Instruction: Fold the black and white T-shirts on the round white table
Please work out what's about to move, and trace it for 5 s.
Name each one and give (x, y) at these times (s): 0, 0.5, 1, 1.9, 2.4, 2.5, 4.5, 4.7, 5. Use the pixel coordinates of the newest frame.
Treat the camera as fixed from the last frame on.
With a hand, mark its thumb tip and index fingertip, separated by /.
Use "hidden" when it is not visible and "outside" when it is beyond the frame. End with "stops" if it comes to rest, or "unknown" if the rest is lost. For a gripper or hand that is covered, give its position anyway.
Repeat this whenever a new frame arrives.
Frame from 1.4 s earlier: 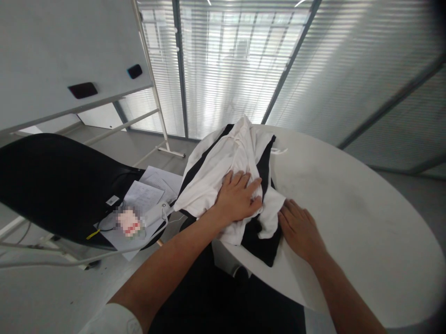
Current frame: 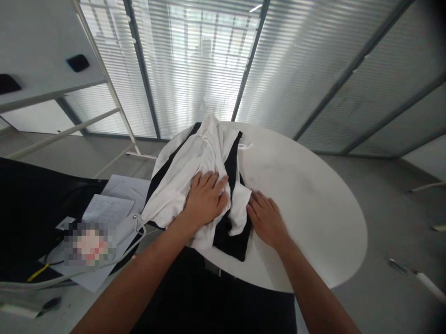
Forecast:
white T-shirt: (196, 176) (197, 176) (196, 178) (205, 185) (226, 177) (228, 176) hidden (241, 200) (245, 198)
left hand: (225, 193)/(228, 177) (222, 191)/(227, 178) (220, 191)/(226, 177) (280, 195)/(293, 183) (341, 172)/(367, 164) (325, 155)/(345, 149) unknown
right hand: (249, 207)/(245, 196) (250, 208)/(245, 198) (250, 208)/(245, 198) (278, 196)/(267, 193) (302, 152)/(292, 152) (308, 150)/(297, 150) unknown

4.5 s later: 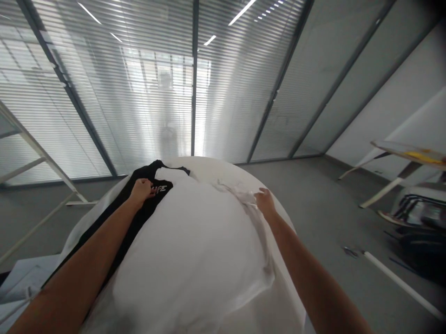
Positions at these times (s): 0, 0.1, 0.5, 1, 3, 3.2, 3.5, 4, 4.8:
white T-shirt: hidden (194, 252) (193, 256) (198, 257) (203, 248) stops

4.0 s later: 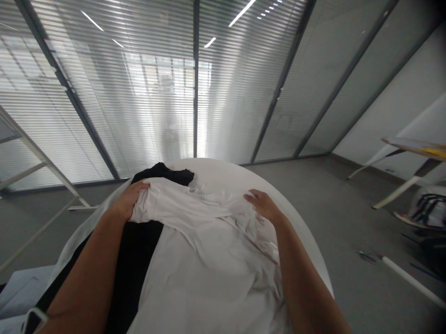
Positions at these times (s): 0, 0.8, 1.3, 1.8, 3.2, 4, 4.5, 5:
left hand: (150, 184)/(154, 186) (176, 198)/(179, 200) (183, 195)/(182, 184) (185, 175)/(185, 169) (186, 208)/(189, 198) unknown
right hand: (246, 195)/(245, 197) (232, 205)/(229, 201) (244, 203)/(240, 201) (262, 206)/(263, 201) (245, 198)/(250, 191) (210, 214)/(213, 202) stops

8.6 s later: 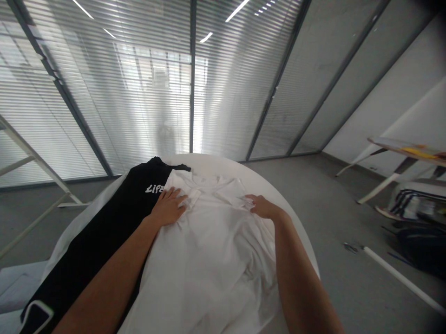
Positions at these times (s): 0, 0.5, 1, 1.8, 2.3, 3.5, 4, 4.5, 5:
white T-shirt: (206, 253) (206, 252) (206, 250) (205, 248) (205, 248) (195, 248) (190, 253) stops
left hand: (185, 206)/(187, 196) (184, 205)/(187, 196) (171, 195)/(171, 185) (173, 197)/(174, 188) (177, 193)/(179, 185) unknown
right hand: (252, 209)/(244, 197) (235, 198)/(235, 191) (248, 195)/(248, 190) (243, 205)/(234, 193) unknown

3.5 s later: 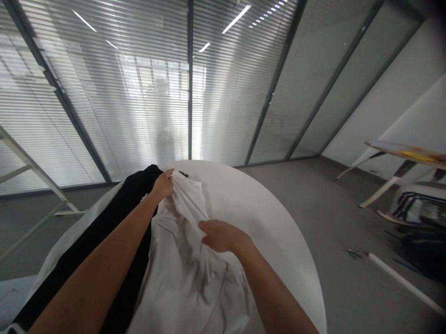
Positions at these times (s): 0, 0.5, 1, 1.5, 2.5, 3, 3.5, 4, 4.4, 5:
white T-shirt: (190, 262) (184, 267) (184, 266) (185, 267) (200, 262) (199, 263) (201, 261) (202, 261) (204, 255) (201, 249)
right hand: (203, 241)/(200, 235) (189, 283)/(166, 252) (194, 248)/(191, 249) (194, 222)/(190, 213) (224, 203)/(224, 188) (216, 212)/(215, 203) (225, 201)/(226, 191) (224, 219)/(224, 203) (226, 209)/(223, 196) (220, 214)/(223, 202)

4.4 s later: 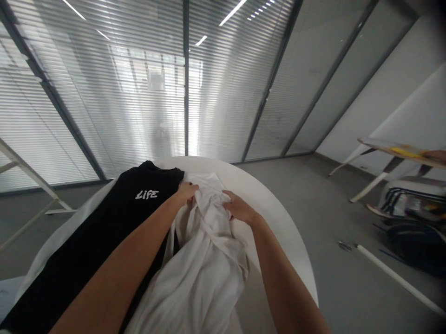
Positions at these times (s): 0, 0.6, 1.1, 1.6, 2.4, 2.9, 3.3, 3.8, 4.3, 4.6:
white T-shirt: (201, 250) (198, 245) (195, 245) (192, 245) (200, 234) (207, 229) (208, 230) (212, 229) (210, 235) (213, 234)
left hand: (199, 186)/(198, 186) (191, 192)/(186, 185) (187, 187)/(186, 177) (189, 196)/(195, 189) (189, 236)/(191, 223) (193, 255)/(198, 238) (205, 300)/(208, 265) (190, 264)/(189, 270) (200, 287)/(204, 264) (193, 275)/(212, 262)

